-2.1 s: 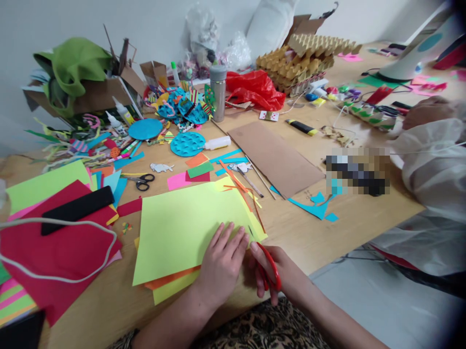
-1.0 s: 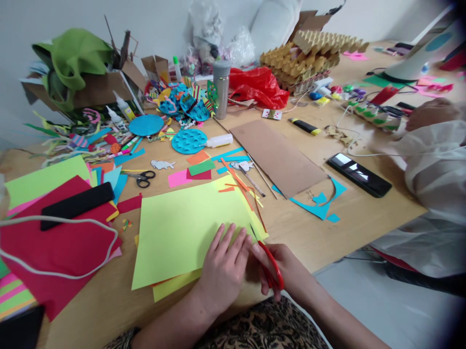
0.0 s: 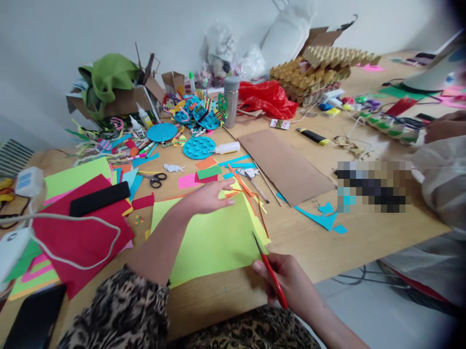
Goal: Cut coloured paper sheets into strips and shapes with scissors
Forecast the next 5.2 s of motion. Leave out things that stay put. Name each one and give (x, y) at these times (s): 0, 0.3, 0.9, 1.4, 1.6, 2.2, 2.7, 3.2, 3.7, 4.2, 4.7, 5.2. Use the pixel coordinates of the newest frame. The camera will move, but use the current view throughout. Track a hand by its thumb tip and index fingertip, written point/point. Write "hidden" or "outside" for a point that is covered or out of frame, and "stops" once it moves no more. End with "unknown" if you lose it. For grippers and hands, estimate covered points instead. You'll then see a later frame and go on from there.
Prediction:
red-handled scissors: (269, 270) (274, 267) (276, 253) (274, 248) (272, 248) (268, 246) (269, 244) (269, 243) (268, 240) stops
lime green paper sheet: (208, 236) (208, 234) (207, 231) (205, 229) (205, 230) (203, 228) stops
left hand: (234, 203)/(237, 183) (241, 199)/(243, 191) (239, 193)/(232, 197) (236, 192)/(230, 195) (236, 191)/(230, 195) (235, 188)/(230, 191) (234, 186)/(229, 189) (233, 191)/(230, 186) stops
right hand: (247, 264)/(264, 280) (251, 261)/(268, 276) (254, 245)/(271, 265) (255, 239)/(262, 263) (252, 243)/(270, 265) (249, 239)/(263, 259) (251, 236)/(255, 254) (251, 240)/(264, 256) (249, 242)/(261, 253) (248, 239)/(265, 251) (247, 237)/(266, 251) (248, 235)/(260, 250)

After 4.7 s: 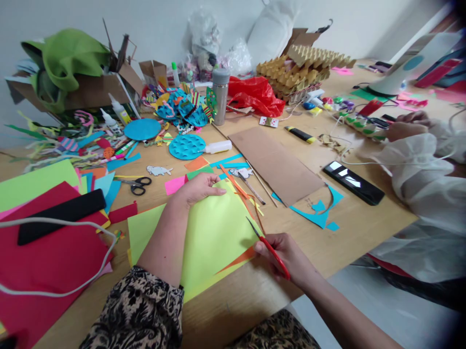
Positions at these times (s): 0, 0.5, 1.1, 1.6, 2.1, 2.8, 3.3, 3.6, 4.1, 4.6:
red-handled scissors: (269, 248) (270, 245) (269, 245) (267, 243) (266, 244) (265, 241) (266, 239) (267, 239) (266, 236) (265, 234)
right hand: (248, 248)/(268, 259) (249, 246)/(262, 258) (247, 245)/(264, 257) (246, 242)/(268, 256) (245, 242)/(267, 256) (244, 241)/(267, 252) (245, 238)/(264, 252) (246, 241)/(267, 253) (244, 235)/(266, 250) (242, 234)/(262, 248)

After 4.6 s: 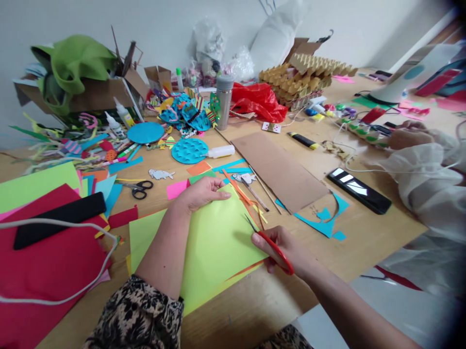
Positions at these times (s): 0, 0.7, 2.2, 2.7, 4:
red-handled scissors: (270, 243) (267, 243) (265, 238) (265, 239) (262, 235)
right hand: (246, 243)/(267, 258) (245, 241)/(268, 254) (244, 238)/(261, 251) (244, 238)/(261, 252) (242, 234)/(261, 246)

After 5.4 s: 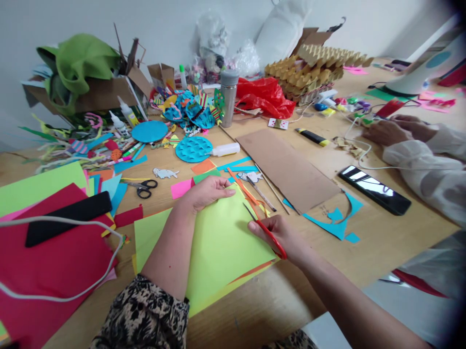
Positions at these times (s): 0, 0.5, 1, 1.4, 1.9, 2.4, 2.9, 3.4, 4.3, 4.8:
red-handled scissors: (267, 234) (264, 231) (263, 227) (262, 227) (260, 224) (259, 222) (258, 220) (256, 217) (254, 215) (254, 212)
right hand: (245, 231)/(268, 243) (244, 230)/(269, 239) (243, 226)/(265, 238) (242, 226)/(265, 237) (239, 219)/(263, 233) (238, 221)/(263, 231) (239, 215)/(261, 228) (236, 214)/(259, 227) (236, 214)/(257, 224) (234, 211)/(256, 222)

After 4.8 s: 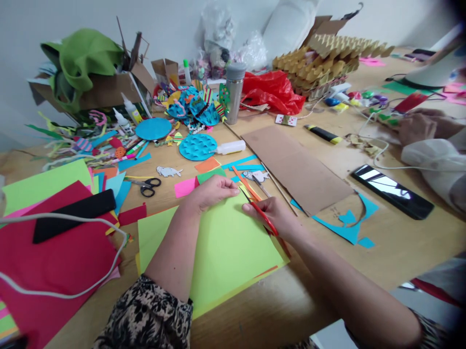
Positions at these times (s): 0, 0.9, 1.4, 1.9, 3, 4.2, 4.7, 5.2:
red-handled scissors: (261, 213) (263, 271) (268, 278) stops
lime green paper sheet: (209, 243) (212, 250) (216, 254) (218, 250) (221, 250) (208, 248) stops
thin lime green paper strip: hidden (260, 220) (254, 216) (244, 204) (250, 192) (256, 193) (262, 198) (262, 198)
left hand: (242, 194)/(237, 197) (209, 191)/(211, 193) (212, 191)/(216, 192) (214, 191)/(217, 191) (218, 190)/(221, 190) (233, 199)/(234, 197) (233, 200)/(235, 196) (236, 200)/(236, 194)
right hand: (240, 212)/(262, 224) (270, 276)/(271, 277) (255, 220)/(258, 219) (250, 208)/(250, 209) (249, 202)/(252, 209) (270, 191)/(271, 195) (268, 186)/(267, 190) (263, 243)/(276, 257)

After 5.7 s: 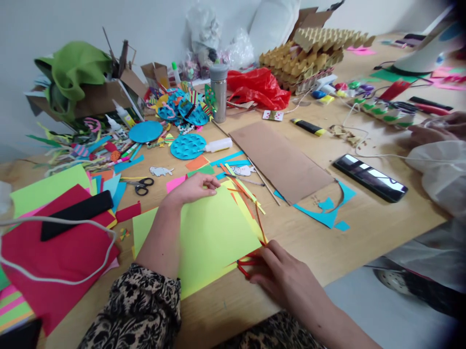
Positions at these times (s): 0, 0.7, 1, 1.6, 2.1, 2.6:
red-handled scissors: (248, 265) (266, 273) (293, 286) (273, 254) (288, 246) (269, 228)
right hand: (254, 273)/(257, 264) (273, 273)/(270, 277) (281, 291)/(299, 294) (271, 250)/(272, 257) (287, 247)/(290, 249) (258, 232)/(267, 235)

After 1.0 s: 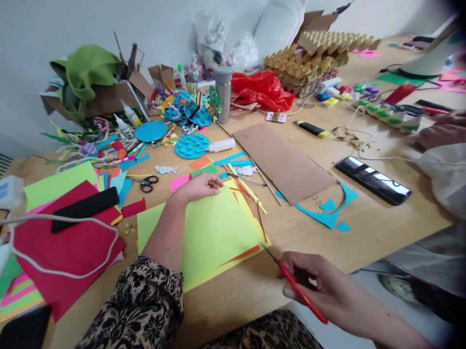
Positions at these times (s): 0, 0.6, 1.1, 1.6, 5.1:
red-handled scissors: (293, 282) (273, 251) (290, 245) (270, 227) (326, 230)
lime green paper sheet: (202, 235) (201, 234) (200, 234) (198, 233) (138, 226)
left hand: (220, 192)/(223, 188) (225, 190)/(223, 192) (222, 190)/(220, 192) (220, 189)/(216, 190) (179, 230)/(169, 221)
right hand: (280, 286)/(298, 290) (271, 248)/(273, 254) (287, 245)/(290, 247) (259, 230)/(268, 233) (328, 228)/(307, 231)

